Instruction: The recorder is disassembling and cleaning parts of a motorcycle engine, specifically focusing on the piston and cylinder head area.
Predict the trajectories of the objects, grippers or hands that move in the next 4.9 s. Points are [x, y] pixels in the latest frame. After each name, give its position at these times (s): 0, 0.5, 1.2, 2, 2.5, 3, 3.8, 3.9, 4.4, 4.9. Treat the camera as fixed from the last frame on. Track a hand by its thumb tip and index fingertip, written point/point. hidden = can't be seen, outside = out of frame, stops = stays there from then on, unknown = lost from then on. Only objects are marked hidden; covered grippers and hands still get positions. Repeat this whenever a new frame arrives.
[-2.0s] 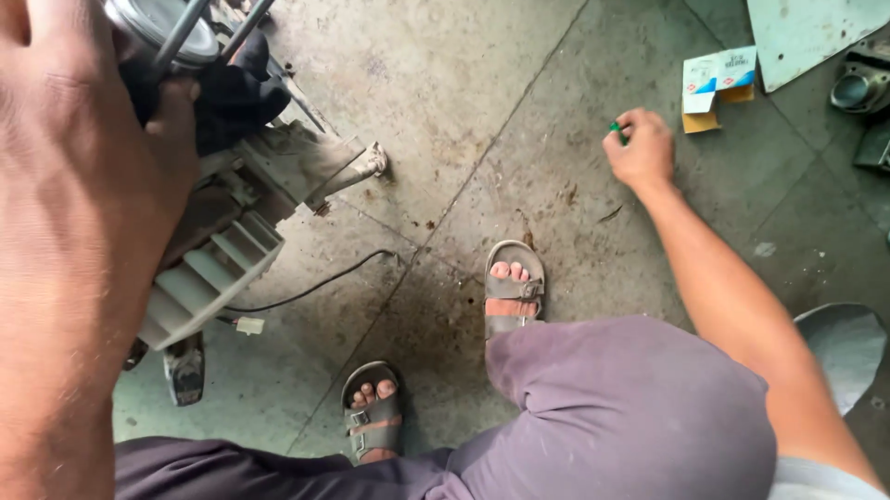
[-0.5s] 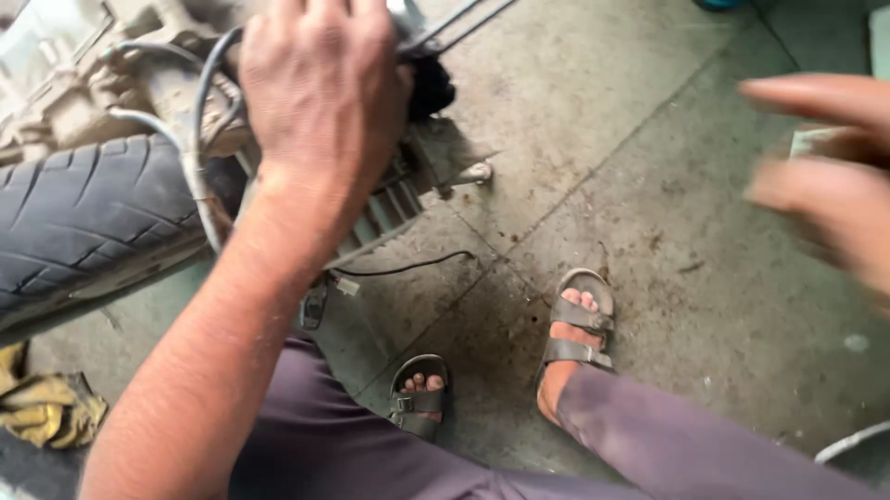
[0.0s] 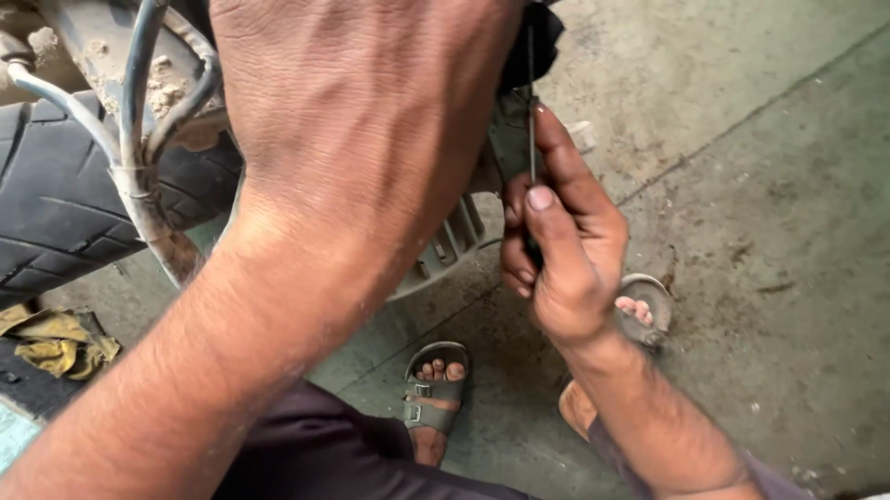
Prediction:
green-handled screwdriver: [533, 174] [552, 166] [565, 157] [547, 148] [528, 218] [525, 251] [534, 243] [538, 240] [542, 232] [553, 220]
left hand: [418, 13]/outside [457, 32]/[428, 45] [327, 85]/[315, 104] [447, 11]/[414, 83] [463, 30]/[424, 92] [473, 84]/[448, 92] [473, 87]/[444, 100] [469, 88]/[441, 100] stops
right hand: [540, 196]/[540, 122] [556, 182]/[556, 103] [579, 176]/[567, 77] [554, 172]/[560, 95] [540, 151]/[525, 55] [540, 119]/[543, 48] [565, 95]/[539, 62] [572, 94]/[542, 72] [551, 95]/[523, 82] [551, 94]/[531, 97]

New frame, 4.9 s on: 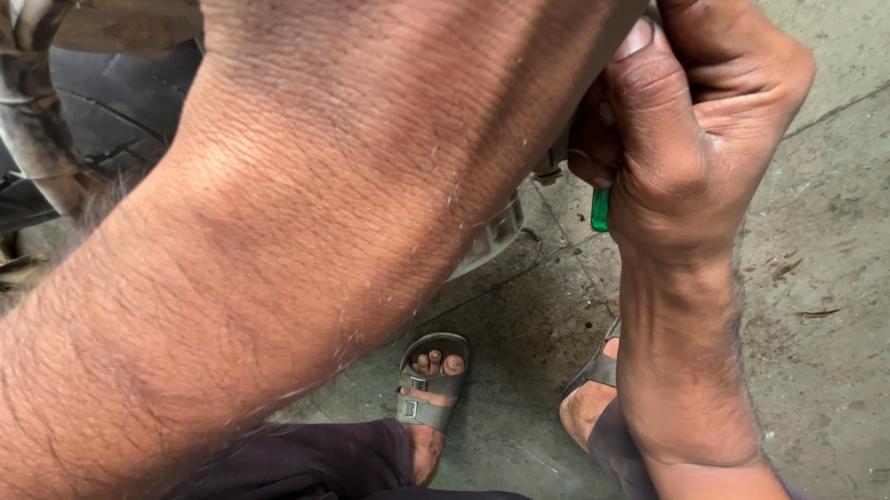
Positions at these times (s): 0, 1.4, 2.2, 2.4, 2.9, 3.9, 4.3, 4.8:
green-handled screwdriver: [601, 204] [574, 213] [566, 229] [560, 221] [583, 185] [621, 182] [565, 251] [543, 373]
left hand: [519, 5]/[478, 29] outside/[482, 29] [554, 11]/[494, 58] [543, 15]/[474, 83] outside/[477, 46] unknown
right hand: [632, 30]/[597, 37] [612, 42]/outside [648, 26]/[599, 54] [660, 38]/[613, 89] outside/[625, 90] [720, 41]/[679, 32] [619, 175]/[537, 110] [577, 163]/[555, 70]

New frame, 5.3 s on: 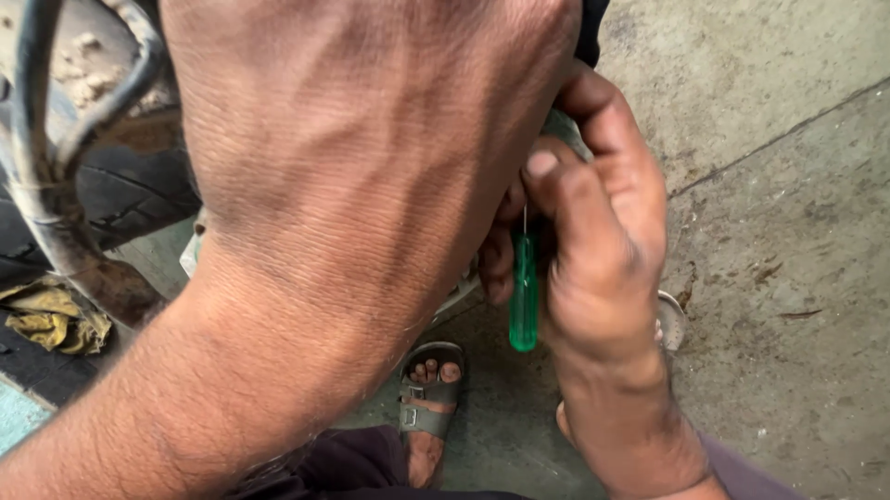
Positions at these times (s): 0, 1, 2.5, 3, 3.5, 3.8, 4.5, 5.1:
green-handled screwdriver: [524, 257] [530, 281] [605, 253] [575, 249] [536, 238] [531, 238] stops
left hand: [448, 187]/[423, 162] [461, 205]/[441, 193] [465, 86]/[446, 68] [499, 50]/[461, 70] [486, 71]/[438, 84] [463, 125]/[425, 133] [374, 148]/[354, 153] [331, 170]/[313, 174]
right hand: [550, 144]/[531, 69] [572, 113]/[559, 100] [607, 60]/[579, 66] [581, 76]/[565, 77] [594, 68]/[562, 108] [606, 60]/[575, 108] [567, 52]/[611, 103] [574, 59]/[590, 92]

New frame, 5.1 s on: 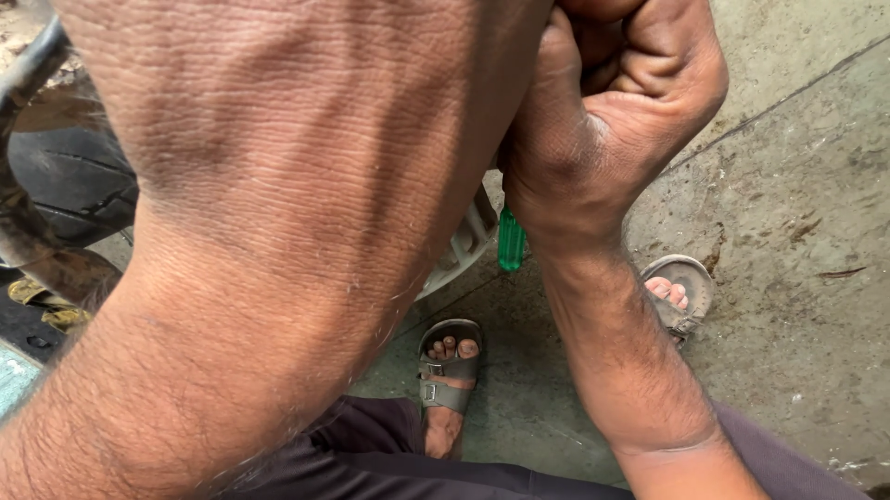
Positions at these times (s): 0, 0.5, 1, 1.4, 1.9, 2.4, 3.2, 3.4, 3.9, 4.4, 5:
green-handled screwdriver: [510, 239] [516, 232] [537, 251] [534, 222] [576, 219] [576, 230] [536, 218] [513, 249] [490, 253] [466, 258] [467, 259]
right hand: [550, 40]/[575, 76] outside/[563, 50] [567, 34]/[583, 59] [603, 10]/[619, 73] [574, 6]/[623, 28] [582, 53]/[581, 105] [535, 59]/[518, 63] [527, 51]/outside [549, 7]/[579, 85] [474, 66]/[478, 167] [500, 98]/[470, 62]

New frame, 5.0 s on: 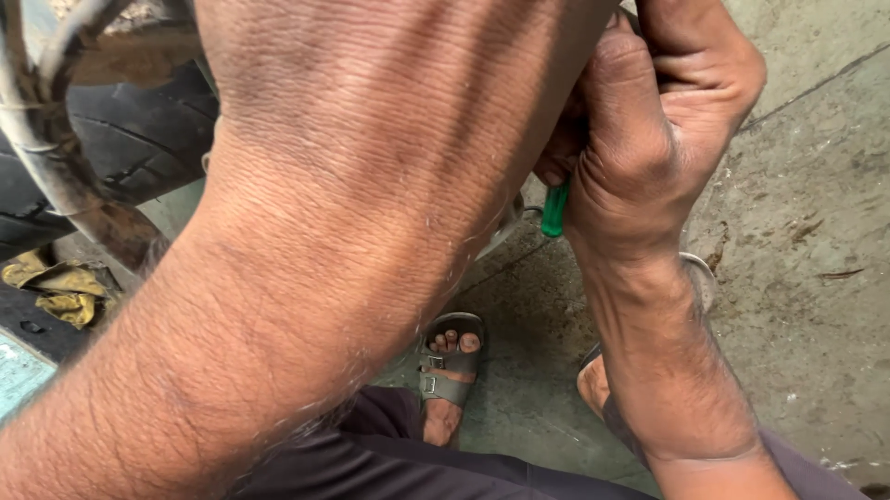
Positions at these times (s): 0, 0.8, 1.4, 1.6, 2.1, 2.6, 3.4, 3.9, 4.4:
green-handled screwdriver: [556, 206] [553, 214] [550, 216] [575, 188] [601, 220] [581, 216] [604, 215] hidden hidden
left hand: [523, 10]/[463, 49] [527, 12]/[462, 51] [520, 4]/[453, 47] [504, 27]/[442, 61] [479, 18]/[433, 43] [469, 11]/[415, 60] [352, 138]/[331, 150] [318, 132]/[299, 141] [307, 117]/[286, 122]
right hand: [621, 25]/outside [606, 30]/[564, 48] [601, 29]/[574, 2] [630, 1]/outside outside/[650, 96] [632, 8]/[625, 4] [689, 3]/[634, 105] [683, 14]/[654, 60] outside/[650, 43]

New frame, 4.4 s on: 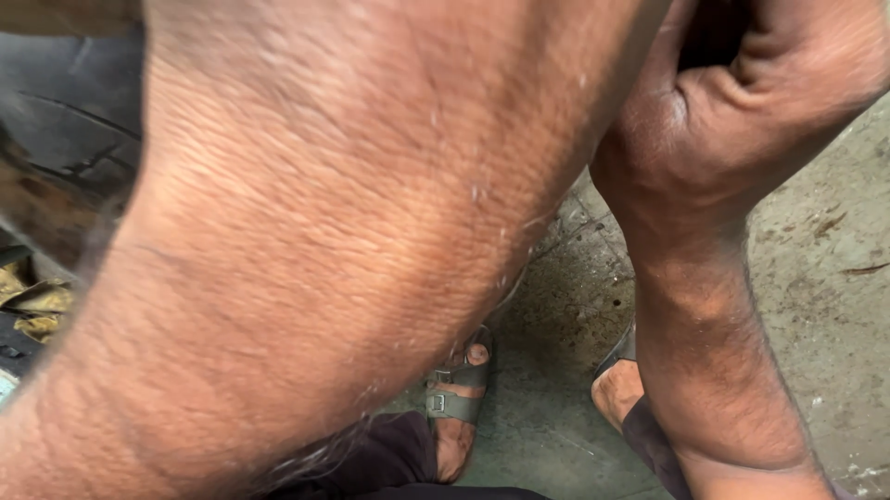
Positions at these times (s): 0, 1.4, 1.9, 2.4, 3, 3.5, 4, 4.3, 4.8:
green-handled screwdriver: hidden hidden hidden hidden hidden hidden [740, 245] [740, 245] [676, 141]
left hand: [304, 130]/[284, 136] [337, 79]/[298, 67] [332, 83]/[288, 62] [338, 76]/[289, 49] [325, 67]/[267, 31] [351, 68]/[278, 19] outside/[437, 28] [433, 50]/[359, 25] [439, 46]/[375, 18]
right hand: outside/[648, 36] outside/[647, 69] unknown

